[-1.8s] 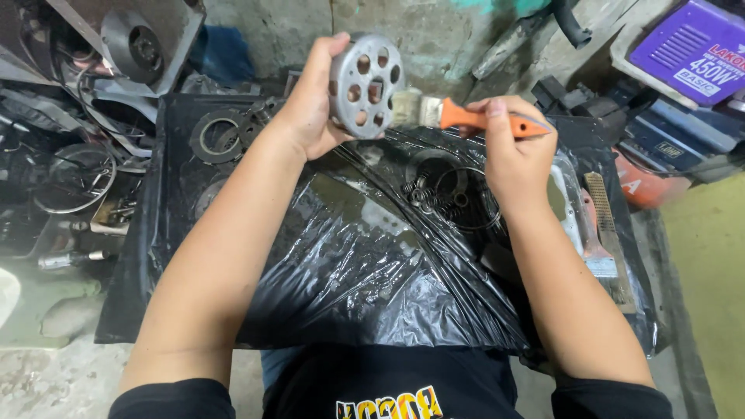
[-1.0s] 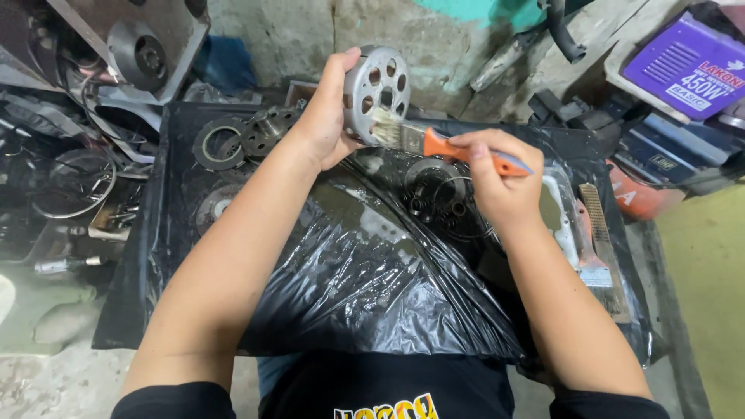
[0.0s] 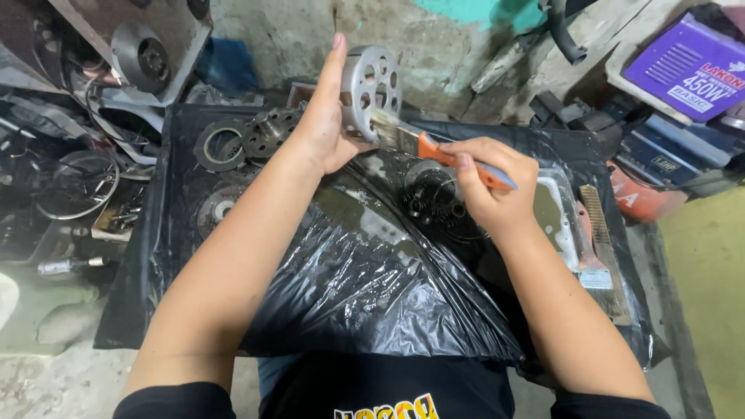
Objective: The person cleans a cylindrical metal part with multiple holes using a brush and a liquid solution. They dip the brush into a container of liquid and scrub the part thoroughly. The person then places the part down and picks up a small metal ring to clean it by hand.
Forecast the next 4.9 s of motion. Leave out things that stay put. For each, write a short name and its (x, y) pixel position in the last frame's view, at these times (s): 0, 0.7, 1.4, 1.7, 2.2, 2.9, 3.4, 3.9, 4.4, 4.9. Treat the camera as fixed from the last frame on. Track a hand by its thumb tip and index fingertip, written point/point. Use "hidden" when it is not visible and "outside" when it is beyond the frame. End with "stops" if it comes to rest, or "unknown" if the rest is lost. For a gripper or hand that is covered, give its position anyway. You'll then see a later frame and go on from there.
silver perforated clutch basket: (370, 93) (406, 122) (413, 142) (408, 155) (410, 154) (411, 156) (399, 151) (389, 133) (386, 133) (387, 139)
orange-handled paintbrush: (440, 151) (474, 120) (468, 125) (466, 123) (471, 117) (469, 114) (512, 92) (445, 129) (433, 157) (415, 165)
left hand: (337, 41)/(390, 69) (435, 153)/(407, 81) (434, 156)/(407, 86) (385, 127)/(389, 117) (389, 128)/(391, 117) (387, 129)/(392, 116) (370, 134)/(370, 125) (363, 120)/(362, 111) (362, 120)/(360, 111) (359, 124)/(360, 114)
right hand: (461, 152)/(445, 154) (465, 128)/(472, 126) (454, 131)/(468, 125) (448, 137)/(465, 125) (453, 132)/(467, 120) (455, 133)/(470, 121) (519, 108)/(512, 97) (471, 124)/(448, 127) (444, 139)/(424, 152) (427, 161)/(413, 166)

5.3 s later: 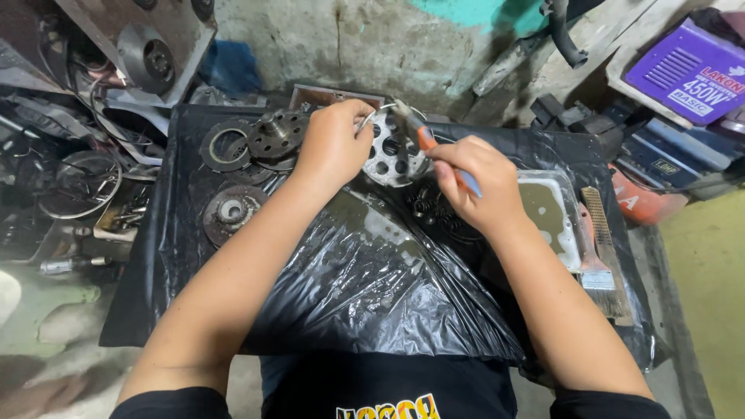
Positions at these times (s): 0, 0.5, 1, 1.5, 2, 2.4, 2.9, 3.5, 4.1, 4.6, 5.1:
silver perforated clutch basket: (392, 145) (387, 142) (398, 139) (403, 142) (397, 136) (397, 139) (396, 138) (399, 134) (405, 125) (320, 130) (311, 141)
orange-handled paintbrush: (434, 148) (436, 162) (445, 166) (437, 158) (451, 159) (463, 155) (461, 153) (582, 135) (589, 188) (584, 191) (574, 194)
left hand: (367, 124)/(373, 114) (368, 117)/(372, 105) (377, 115)/(383, 103) (381, 118)/(387, 104) (373, 112)/(378, 97) (378, 115)/(383, 100) (376, 111)/(381, 97) (389, 111)/(398, 98) (377, 104)/(397, 93) (298, 104)/(308, 97) (284, 119)/(291, 109)
right hand: (436, 162)/(427, 157) (444, 165)/(432, 169) (461, 158)/(440, 171) (432, 178)/(426, 167) (455, 171)/(443, 170) (484, 141)/(460, 157) (470, 145)/(456, 155) (607, 112)/(583, 121) (618, 160)/(611, 182) (616, 158)/(609, 182) (604, 160)/(601, 187)

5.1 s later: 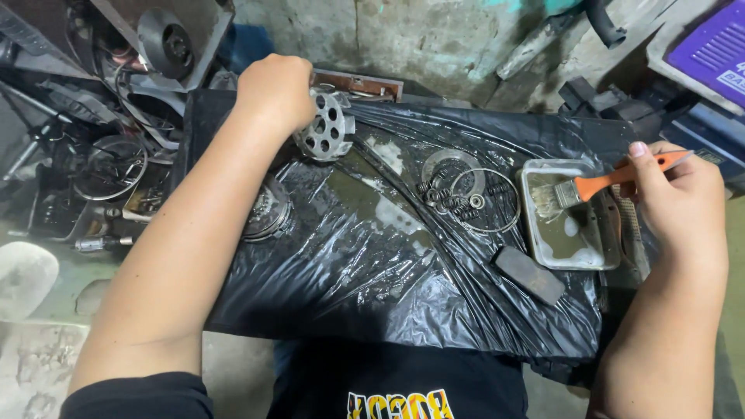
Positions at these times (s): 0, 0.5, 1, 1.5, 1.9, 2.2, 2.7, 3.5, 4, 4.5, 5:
orange-handled paintbrush: (601, 183) (598, 184) (597, 185) (596, 185) (595, 185) (598, 184) (603, 177) (591, 171) stops
left hand: (296, 102)/(302, 92) (301, 101)/(304, 85) (296, 103)/(306, 97) (309, 90)/(310, 82) (310, 92)/(302, 90) (317, 93)/(305, 79) (326, 82)/(296, 72) (386, 220)/(395, 207) (388, 226)/(398, 216) (386, 226)/(394, 221) (386, 229)/(395, 225)
right hand: (637, 146)/(631, 176) (632, 148)/(624, 176) (632, 148)/(623, 182) (631, 150)/(625, 181) (630, 150)/(624, 183) (634, 147)/(627, 181) (638, 145)/(632, 158) (567, 224)/(590, 201) (485, 259)/(488, 237) (443, 216)/(443, 187) (449, 213)/(448, 188)

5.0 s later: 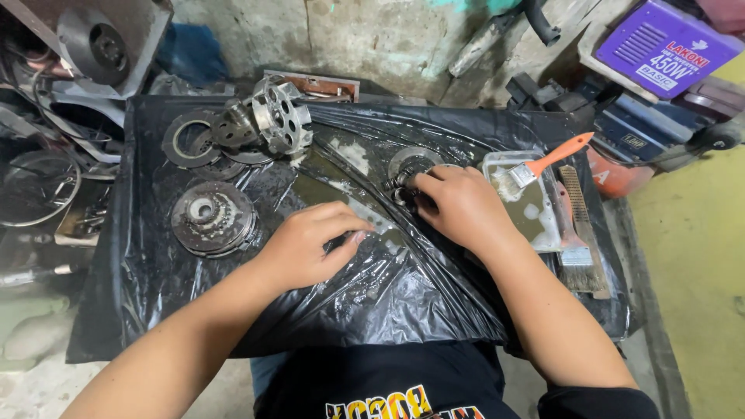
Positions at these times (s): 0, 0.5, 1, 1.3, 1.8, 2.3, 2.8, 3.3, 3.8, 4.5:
left hand: (364, 234)/(372, 229) (366, 230)/(374, 227) (359, 217)/(365, 214) (353, 213)/(363, 210) (353, 212)/(362, 207) (353, 210)/(363, 206) (354, 216)/(364, 209) (355, 219)/(365, 212) (357, 222)/(368, 217) (363, 224)/(366, 213)
right hand: (421, 212)/(418, 188) (419, 213)/(417, 186) (422, 208)/(428, 189) (438, 200)/(444, 180) (446, 202)/(451, 193) (425, 227)/(422, 225) (409, 386)/(402, 373) outside (396, 345)/(410, 348) (463, 203)/(451, 204)

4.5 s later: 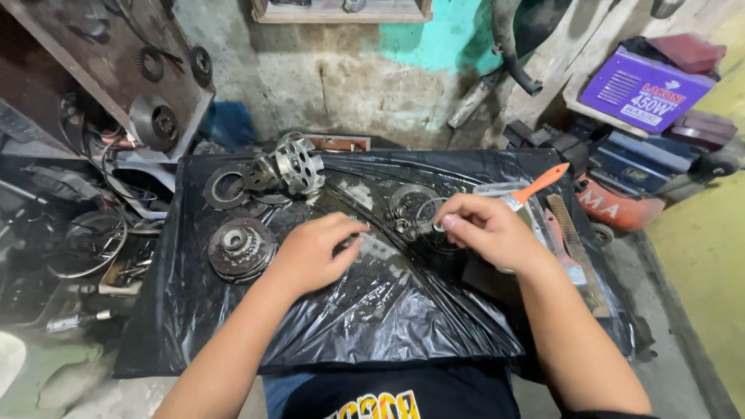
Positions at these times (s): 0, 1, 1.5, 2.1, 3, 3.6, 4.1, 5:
left hand: (361, 242)/(365, 233) (377, 228)/(380, 217) (373, 226)/(377, 216) (372, 225)/(376, 216) (372, 225)/(377, 219) (374, 228)/(376, 221) (372, 226)/(376, 219) (370, 226)/(374, 214)
right hand: (445, 220)/(436, 222) (423, 221)/(419, 210) (418, 231)/(410, 215) (419, 222)/(417, 209) (420, 221)/(420, 207) (421, 220)/(417, 196) (427, 221)/(425, 206) (419, 232)/(422, 218)

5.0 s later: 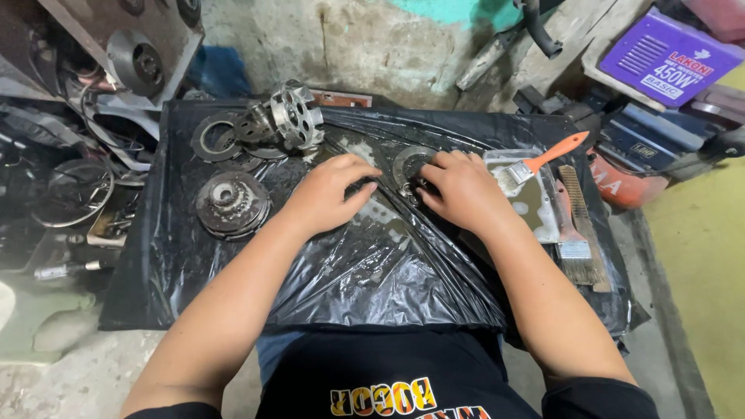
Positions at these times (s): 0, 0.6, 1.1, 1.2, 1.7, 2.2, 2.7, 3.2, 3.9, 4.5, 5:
dark round clutch hub with gear: (232, 203) (230, 205) (231, 212) (231, 212) (223, 201) (210, 188) (204, 184) (212, 186) stops
small dark metal ring: hidden hidden hidden hidden hidden hidden hidden hidden (263, 200) (361, 186) (385, 229)
left hand: (373, 187)/(378, 174) (262, 209)/(253, 173) (262, 236)/(253, 177) (264, 236)/(254, 178) (249, 224)/(237, 169) (236, 213)/(229, 161) (235, 211)/(229, 159) (237, 214)/(234, 161) stops
right hand: (424, 196)/(428, 182) (425, 191)/(422, 170) (404, 222)/(395, 195) (394, 226)/(387, 201) (317, 226)/(317, 214) (263, 215)/(266, 203) (254, 225)/(275, 210) (247, 226)/(266, 206) (253, 205)/(271, 197) (367, 194)/(373, 194) (397, 230)/(402, 219)

